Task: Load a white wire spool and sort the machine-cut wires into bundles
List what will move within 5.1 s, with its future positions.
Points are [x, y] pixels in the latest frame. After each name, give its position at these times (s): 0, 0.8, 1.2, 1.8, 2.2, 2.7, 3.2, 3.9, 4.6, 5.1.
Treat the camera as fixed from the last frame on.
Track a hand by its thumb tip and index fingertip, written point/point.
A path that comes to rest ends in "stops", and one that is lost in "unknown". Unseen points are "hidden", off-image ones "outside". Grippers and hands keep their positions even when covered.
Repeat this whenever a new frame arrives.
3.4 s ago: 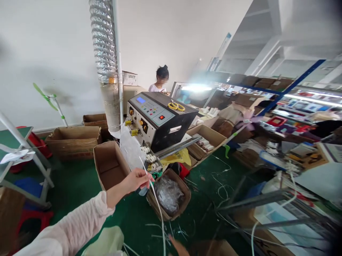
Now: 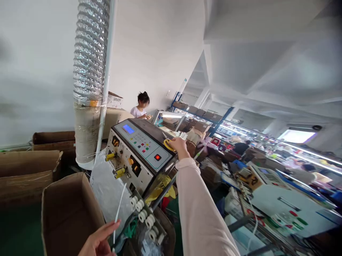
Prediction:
long white wire: hidden outside outside outside outside [160, 250] [159, 245] [159, 244] [156, 239] [129, 194]
short white wire piece: hidden [112, 202] [105, 246] [138, 224] [136, 220] [133, 214] [131, 209] [117, 195] [122, 190] [110, 176]
right hand: [171, 141]/[172, 140] outside outside [160, 240]/[161, 233] outside [159, 245]/outside [162, 244]/[162, 243] [162, 246]/[162, 245] [159, 243]/[162, 240] [139, 202]/[139, 198]

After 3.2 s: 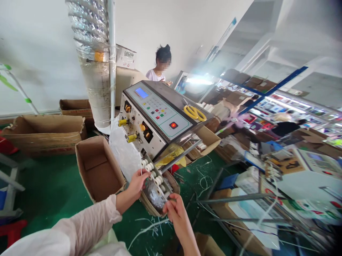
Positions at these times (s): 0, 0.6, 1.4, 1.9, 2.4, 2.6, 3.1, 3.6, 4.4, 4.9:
long white wire: [166, 200] [166, 199] [163, 195] [141, 157] [137, 147] [135, 144] [136, 145] [136, 146] [136, 146] [133, 142]
short white wire piece: [142, 169] [130, 157] [134, 153] [124, 140] [124, 141] [125, 140] [125, 141] stops
left hand: [152, 174]/[148, 174] [142, 161]/[139, 164] [143, 157]/[141, 159] [134, 142]/[130, 147] [133, 138]/[131, 144] [132, 137]/[130, 145] [132, 138]/[131, 144] [134, 140]/[132, 145] [134, 140]/[132, 144] [133, 142]/[133, 149]
right hand: [168, 200]/[169, 199] [169, 201]/[169, 200] [166, 198]/[169, 197] [149, 165]/[150, 162] [140, 149]/[140, 152] [138, 146]/[139, 149] [139, 147]/[139, 150] [140, 148]/[139, 151] [140, 148]/[139, 151] [135, 142]/[134, 145]

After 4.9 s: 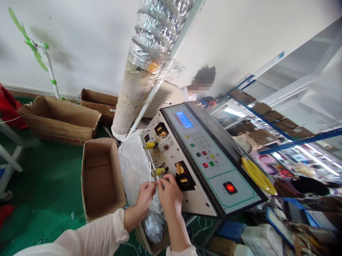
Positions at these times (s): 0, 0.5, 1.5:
long white wire: [157, 178] [162, 189] [162, 185]
short white wire piece: [150, 178] [150, 175] [197, 160]
left hand: [160, 183]/[157, 191] [161, 177]/[156, 185] [187, 149]/[189, 147]
right hand: [161, 180]/[158, 182] [166, 197]/[164, 201] [165, 194]/[163, 197]

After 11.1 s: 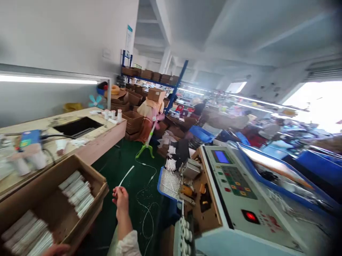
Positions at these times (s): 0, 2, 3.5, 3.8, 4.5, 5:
right hand: [122, 184]/[119, 186] [140, 120]/[139, 120] [176, 162]/[180, 168] [173, 161]/[174, 164] [168, 159]/[167, 163] [171, 156]/[171, 160]

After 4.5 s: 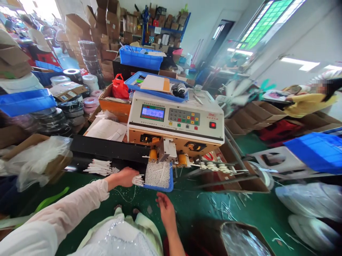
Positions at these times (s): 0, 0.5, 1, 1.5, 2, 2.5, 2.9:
bundle of cut white wires: [136, 180] [125, 175] [81, 158] [72, 161] [83, 162] [87, 163] [87, 163]
left hand: [133, 182]/[136, 180] [125, 179]/[130, 178] [103, 161]/[101, 160] [97, 165]/[95, 165] [105, 166]/[102, 165] stops
right hand: [159, 197]/[157, 194] [158, 192]/[159, 189] [144, 140]/[141, 117] [143, 139]/[136, 118] stops

